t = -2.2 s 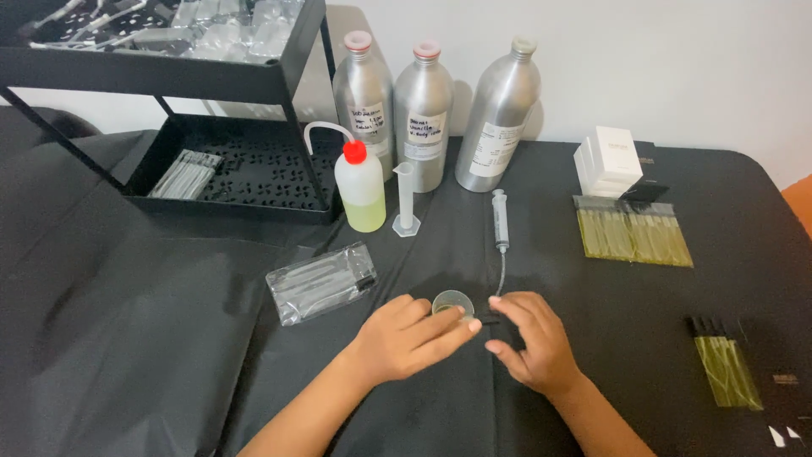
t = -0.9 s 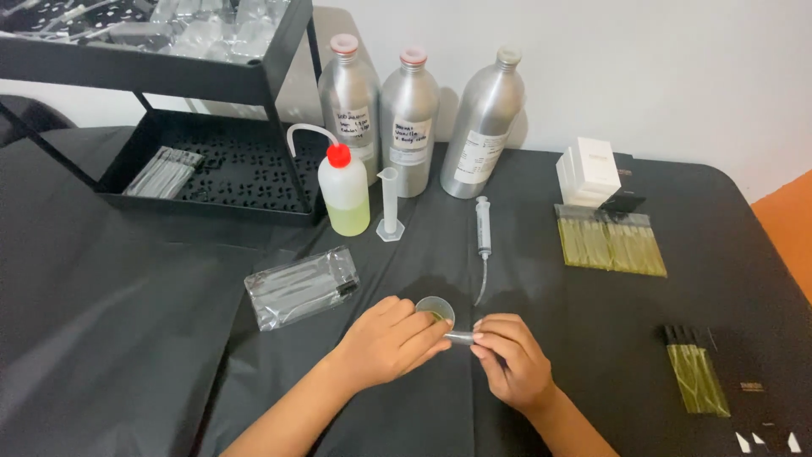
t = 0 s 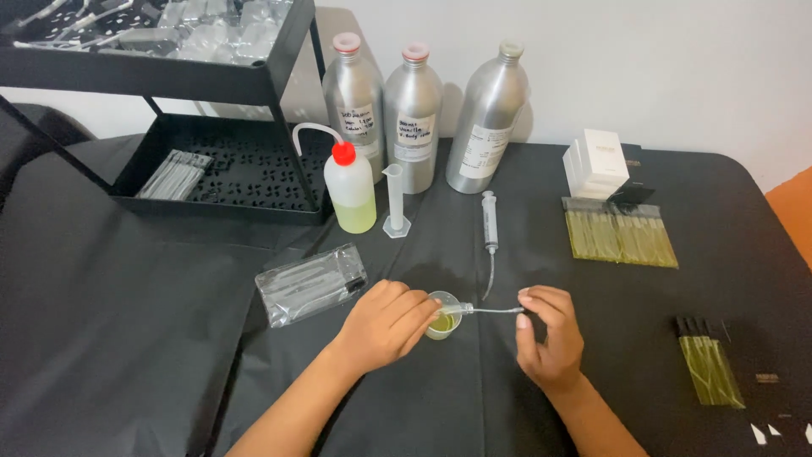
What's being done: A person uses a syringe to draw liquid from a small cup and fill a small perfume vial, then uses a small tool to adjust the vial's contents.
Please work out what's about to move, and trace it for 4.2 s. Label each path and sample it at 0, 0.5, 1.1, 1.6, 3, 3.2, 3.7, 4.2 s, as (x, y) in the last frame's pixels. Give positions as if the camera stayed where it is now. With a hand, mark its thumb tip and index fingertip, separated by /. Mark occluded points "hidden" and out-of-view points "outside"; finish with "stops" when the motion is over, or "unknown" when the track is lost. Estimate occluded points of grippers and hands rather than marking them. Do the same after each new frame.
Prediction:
small clear glass perfume vial: (447, 310) (433, 291) (415, 276) (417, 281) (420, 282) (419, 278) (407, 269) (410, 269)
black spray cap with dip tube: (515, 310) (519, 295) (507, 301) (494, 307) (489, 324) stops
plastic syringe with flexible tube: (490, 223) (490, 223) (490, 223) (490, 223) (511, 212) (565, 183) (510, 223) (455, 244)
left hand: (433, 310)/(434, 302) (424, 298)/(417, 299) (411, 288)/(410, 278) (408, 294)/(410, 285) (408, 287)/(420, 276) (404, 285)/(420, 272) (398, 277)/(409, 266) (401, 279)/(410, 267)
right hand: (525, 314)/(524, 300) (532, 303)/(534, 291) (500, 302)/(510, 305) (488, 314)/(505, 323) (505, 239)/(525, 199) (545, 207)/(580, 162) (541, 207)/(496, 221) (463, 212)/(451, 253)

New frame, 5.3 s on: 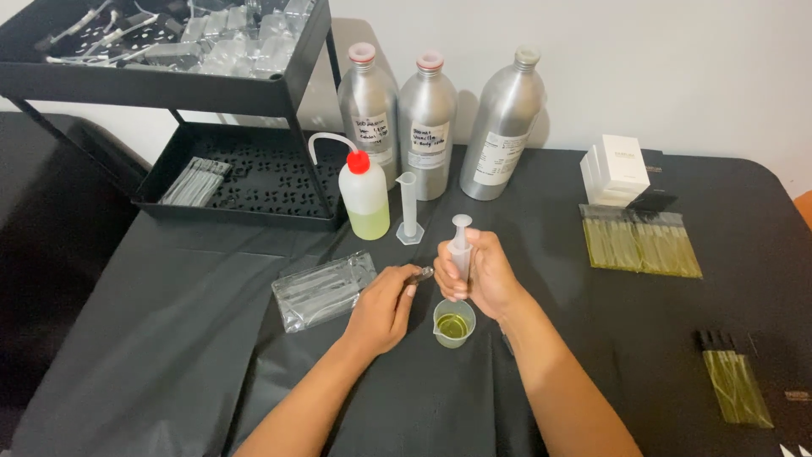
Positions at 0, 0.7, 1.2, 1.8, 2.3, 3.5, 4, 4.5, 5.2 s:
plastic syringe with flexible tube: (459, 258) (477, 262) (467, 263) (475, 269) (473, 264) (469, 262) stops
right hand: (469, 229)/(459, 275) (486, 227)/(469, 265) (472, 221)/(448, 237) (478, 230)/(462, 228) (488, 228)/(455, 229) (482, 243)/(452, 224) (488, 233)/(451, 222) (476, 232)/(473, 235) (484, 225)/(453, 214)

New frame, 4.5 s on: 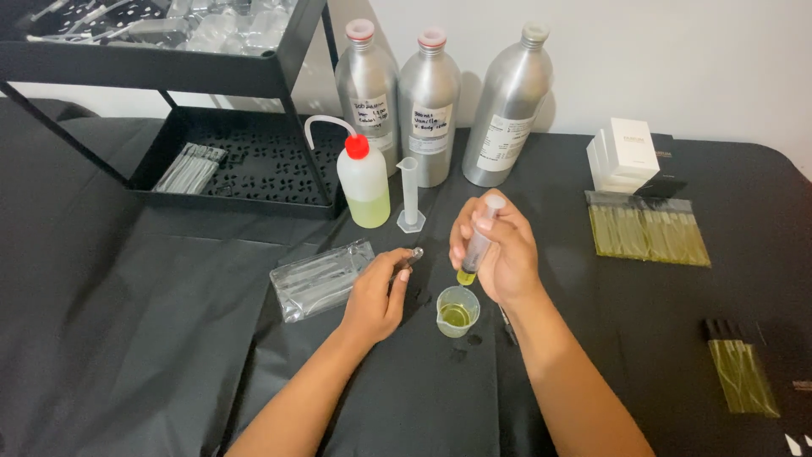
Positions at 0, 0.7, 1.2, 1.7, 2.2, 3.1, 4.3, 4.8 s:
small clear glass perfume vial: (410, 258) (410, 258) (411, 259) (411, 259) (411, 259) (411, 260) (431, 287) (437, 290)
plastic syringe with flexible tube: (477, 245) (472, 247) (469, 247) (469, 248) (466, 249) (466, 249) (558, 233) (602, 238)
left hand: (402, 268)/(412, 256) (404, 269)/(412, 256) (405, 270)/(413, 256) (404, 270)/(413, 257) (404, 270)/(413, 256) (403, 270)/(413, 258) (422, 294)/(432, 282) (429, 300)/(434, 283)
right hand: (479, 219)/(476, 222) (487, 212)/(455, 200) (485, 215)/(444, 200) (488, 214)/(441, 201) (485, 214)/(436, 206) (486, 212)/(435, 207) (657, 202)/(544, 196) (744, 231)/(608, 201)

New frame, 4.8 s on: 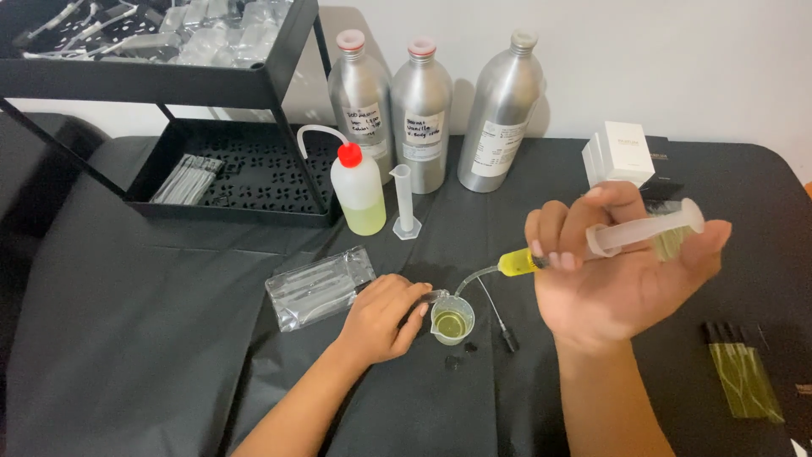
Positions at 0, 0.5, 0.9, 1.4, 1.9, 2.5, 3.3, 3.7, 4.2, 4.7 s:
plastic syringe with flexible tube: (586, 244) (589, 247) (591, 244) (590, 247) (584, 250) (577, 255) (571, 253) (568, 256) (561, 258) (558, 256)
right hand: (726, 235)/(591, 206) (729, 240)/(594, 214) (727, 244)/(596, 210) (733, 245)/(598, 212) (722, 243)/(588, 216) (702, 237)/(583, 220) (676, 235)/(581, 218) (671, 238)/(588, 220) (654, 240)/(598, 218) (644, 237)/(598, 216)

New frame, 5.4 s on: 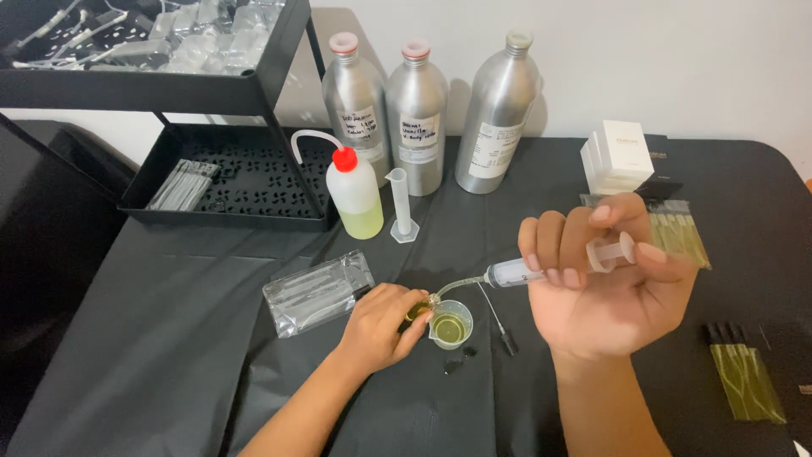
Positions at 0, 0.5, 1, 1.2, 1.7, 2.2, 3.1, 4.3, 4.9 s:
small clear glass perfume vial: (421, 307) (421, 307) (408, 292) (399, 287) (396, 283) (397, 284) (402, 288) stops
plastic syringe with flexible tube: (549, 264) (558, 265) (555, 260) (532, 258) (511, 252) (498, 258) (501, 262) (483, 272) (475, 262)
left hand: (427, 313)/(425, 298) (429, 313)/(425, 299) (416, 304)/(400, 286) (408, 300)/(396, 287) (403, 295)/(391, 275) (404, 289)/(393, 276) (409, 296)/(400, 287) stops
right hand: (641, 249)/(595, 229) (652, 248)/(609, 232) (640, 231)/(589, 218) (594, 229)/(547, 215) (561, 237)/(511, 209) (533, 232)/(493, 212) (582, 218)/(481, 236) (518, 243)/(482, 240) (501, 242)/(461, 217)

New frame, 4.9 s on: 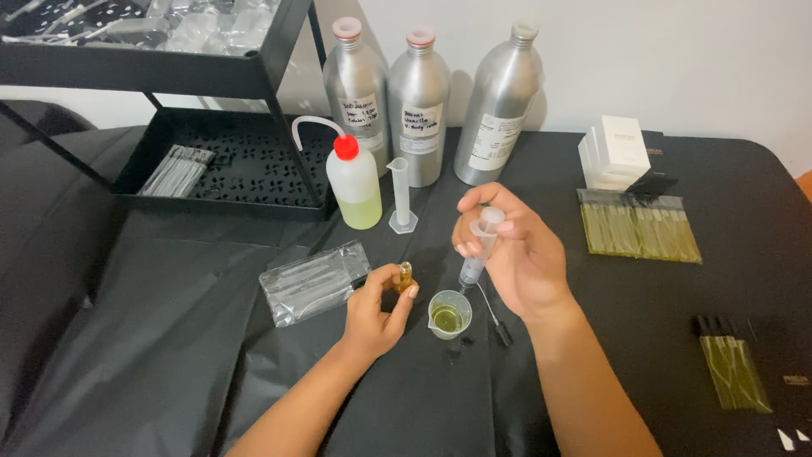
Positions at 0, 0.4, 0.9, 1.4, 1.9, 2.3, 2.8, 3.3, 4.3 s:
black spray cap with dip tube: (497, 321) (497, 321) (497, 321) (497, 321) (497, 321) (502, 328) (506, 304) (497, 298) (513, 288)
plastic syringe with flexible tube: (481, 248) (520, 221) (549, 188) (503, 233) (512, 234) stops
left hand: (410, 288)/(400, 278) (410, 288)/(400, 276) (409, 287)/(399, 277) (413, 289)/(403, 279) (414, 291)/(406, 278) (412, 288)/(403, 275) (413, 290)/(405, 277) (416, 290)/(409, 276) (421, 295)/(416, 277)
right hand: (504, 229)/(464, 205) (523, 221)/(525, 167) (550, 188)/(589, 136) (495, 227)/(508, 221) (489, 257)/(505, 251) (487, 331)/(508, 320) (507, 308)/(502, 301) (508, 291)/(496, 283) (524, 295)/(534, 283)

